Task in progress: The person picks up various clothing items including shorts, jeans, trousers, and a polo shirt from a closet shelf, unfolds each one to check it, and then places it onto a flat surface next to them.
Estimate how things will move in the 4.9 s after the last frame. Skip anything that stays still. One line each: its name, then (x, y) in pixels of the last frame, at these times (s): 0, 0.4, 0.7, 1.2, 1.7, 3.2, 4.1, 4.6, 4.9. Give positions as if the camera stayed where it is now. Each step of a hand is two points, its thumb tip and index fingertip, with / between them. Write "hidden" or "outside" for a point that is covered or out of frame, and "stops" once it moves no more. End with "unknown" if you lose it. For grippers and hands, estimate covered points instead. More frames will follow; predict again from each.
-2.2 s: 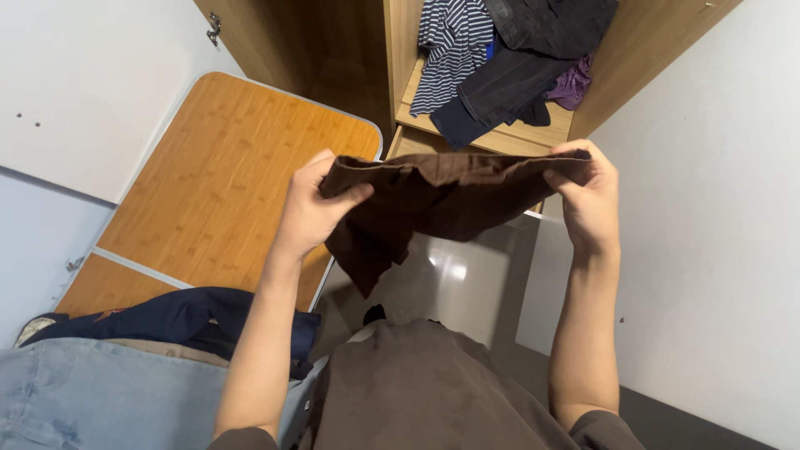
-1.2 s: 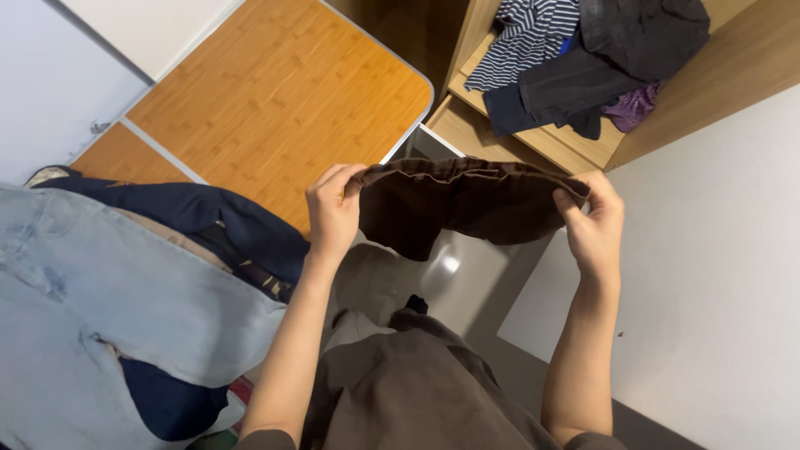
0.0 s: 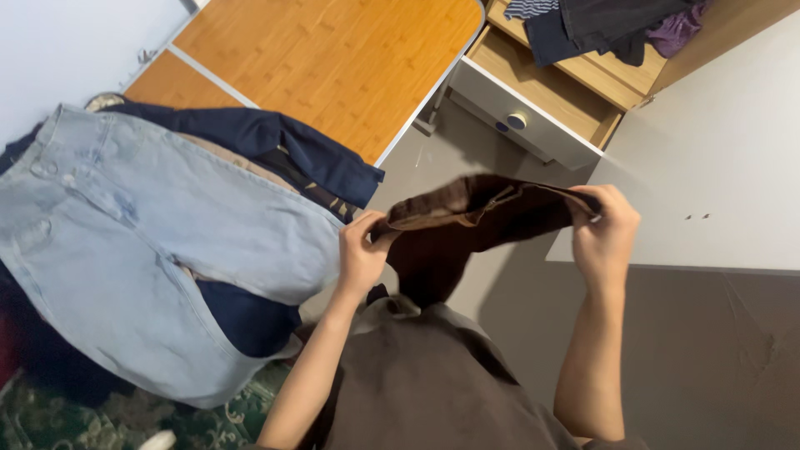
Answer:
brown trousers: (465, 225) (476, 240) (443, 254) (355, 282) (274, 324) (159, 218) (131, 211) stops
left hand: (396, 230)/(388, 220) (365, 233)/(364, 233) (350, 277)/(338, 266) (232, 403)/(227, 389) outside outside (115, 363)/(107, 374) (148, 386)/(155, 392) (120, 405)/(134, 412)
right hand: (570, 199)/(574, 191) (563, 201)/(558, 199) (518, 207)/(516, 211) (427, 208)/(426, 214) (315, 194)/(305, 191) (53, 73)/(69, 74) (277, 210)/(285, 201) (310, 225)/(317, 216) (322, 198)/(329, 202)

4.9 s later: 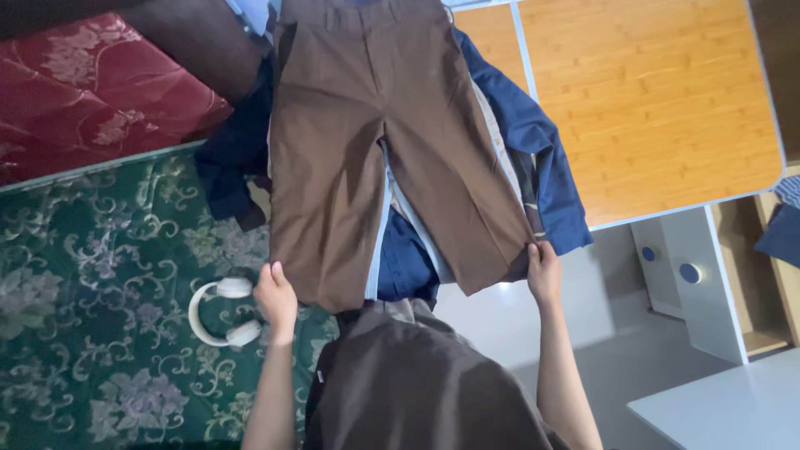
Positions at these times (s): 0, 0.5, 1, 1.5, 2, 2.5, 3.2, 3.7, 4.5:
left hand: (277, 266)/(277, 275) (350, 239)/(327, 215) (366, 116)/(356, 88) (348, 58)/(307, 18) (347, 63)/(313, 25) (417, 178)/(408, 142) (591, 322)/(629, 302) (697, 368)/(744, 349) outside
right hand: (532, 245)/(531, 250) (469, 219)/(487, 194) (414, 109)/(423, 76) (396, 55)/(415, 9) (399, 81)/(418, 39) (442, 205)/(460, 175) (567, 342)/(609, 319) (664, 378)/(712, 367) outside

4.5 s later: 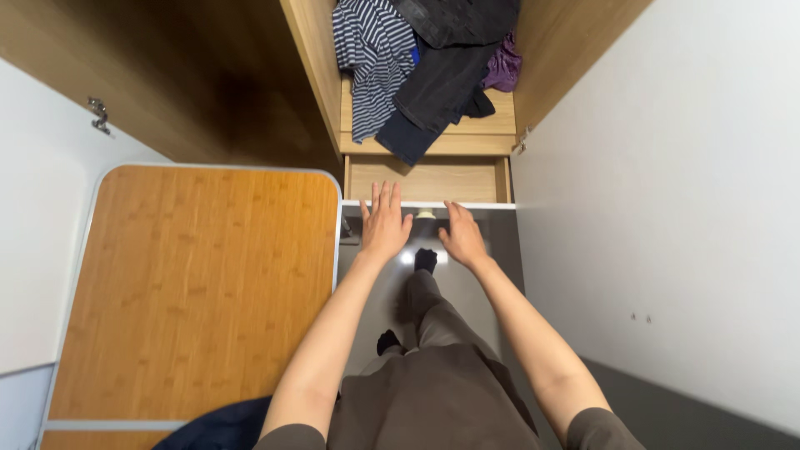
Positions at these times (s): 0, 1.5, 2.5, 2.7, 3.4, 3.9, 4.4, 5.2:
dark gray jeans: (452, 50) (525, 37) (477, 194) (468, 197) (394, 141) (419, 169) (411, 200) (436, 205)
left hand: (410, 216)/(394, 182) (471, 108)/(460, 84) (387, 144)/(384, 163) (365, 142)/(376, 146) (228, 129)/(214, 117) (279, 169)/(281, 163) (270, 205)/(300, 198) (276, 214)/(285, 204)
right hand: (442, 230)/(449, 200) (553, 64)/(543, 69) (573, 112)/(561, 70) (543, 164)/(535, 87) (535, 70)/(527, 54) (547, 120)/(554, 88) (526, 174)/(504, 164) (587, 164)/(583, 166)

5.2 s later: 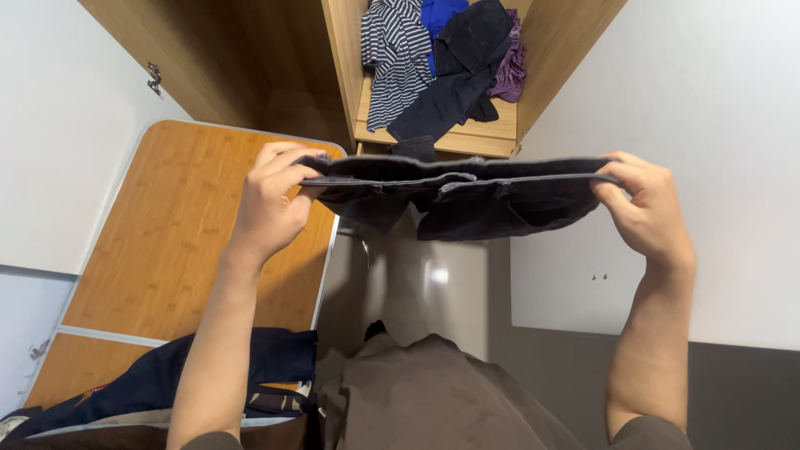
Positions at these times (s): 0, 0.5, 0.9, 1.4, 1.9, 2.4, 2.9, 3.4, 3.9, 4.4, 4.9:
dark gray jeans: (450, 198) (444, 200) (406, 263) (389, 251) (436, 240) (443, 289) (413, 346) (350, 378) outside outside (88, 448)
left hand: (308, 186)/(318, 177) (290, 184)/(278, 181) (216, 292)/(192, 295) (265, 201)/(253, 200) (338, 272)/(336, 261) (358, 343)/(341, 313) (302, 415)/(293, 407) outside outside outside outside
right hand: (597, 183)/(594, 185) (629, 167)/(631, 177) (667, 191)/(672, 193) (456, 180)/(471, 129) (501, 185)/(501, 187) (510, 243)/(506, 240) (456, 311)/(453, 302) (389, 302)/(392, 301) (200, 338)/(202, 327) outside outside

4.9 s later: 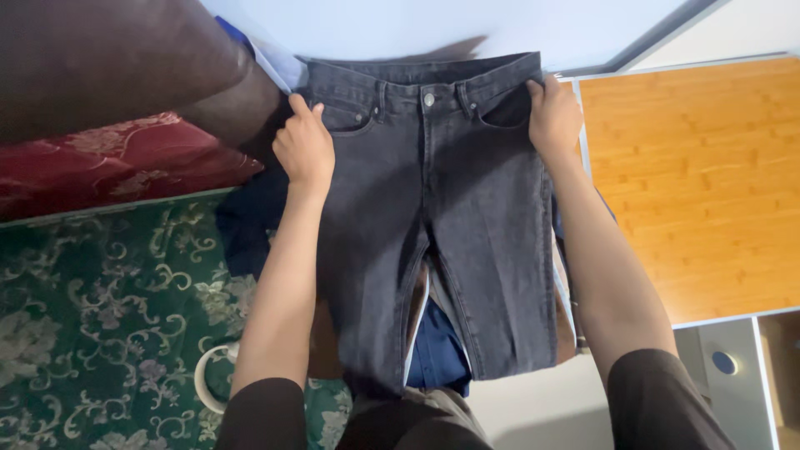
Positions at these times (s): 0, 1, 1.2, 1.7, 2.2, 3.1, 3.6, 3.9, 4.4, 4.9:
dark gray jeans: (429, 206) (423, 211) (423, 211) (423, 211) (418, 203) (420, 195) stops
left hand: (321, 106)/(297, 104) (395, 194)/(373, 160) (403, 223)/(386, 191) (404, 337)/(390, 309) (356, 372)/(339, 370) (324, 377)/(321, 367) (375, 385)/(353, 359) (397, 382)/(374, 349) outside/(450, 404) outside
right hand: (532, 80)/(542, 93) (460, 175)/(486, 139) (454, 213)/(477, 177) (474, 320)/(485, 293) (533, 362)/(558, 363) (553, 361)/(554, 368) (506, 372)/(529, 350) (495, 372)/(518, 345) (512, 422)/(537, 393) outside

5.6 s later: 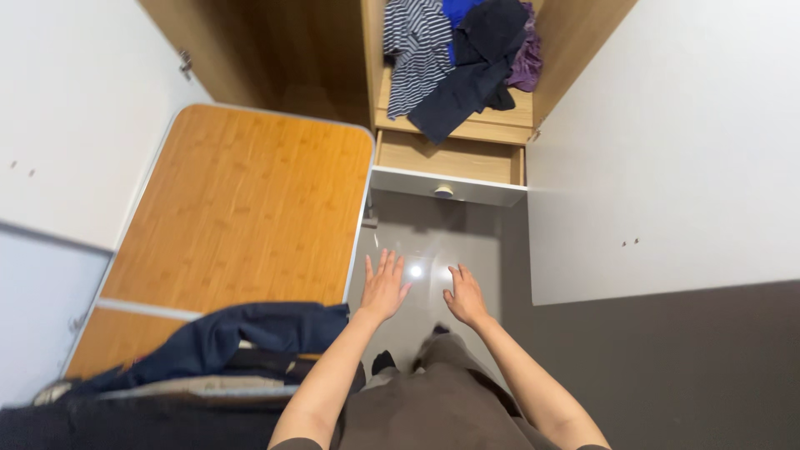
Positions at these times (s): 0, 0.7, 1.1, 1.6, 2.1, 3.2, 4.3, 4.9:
navy blue jeans: (475, 69) (475, 69) (475, 69) (527, 118) (549, 55) (548, 96) (435, 171) (474, 148)
left hand: (408, 285)/(400, 256) (467, 136)/(459, 115) (487, 105)/(476, 88) (487, 137)/(475, 129) (566, 88)/(557, 96) (532, 72)/(523, 51) (427, 60)/(442, 64) (393, 82)/(424, 86)
right hand: (447, 291)/(452, 267) (491, 160)/(501, 146) (513, 128)/(522, 124) (512, 146)/(517, 152) (581, 77)/(549, 75) (599, 20)/(586, 14) (465, 128)/(468, 94) (513, 97)/(508, 92)

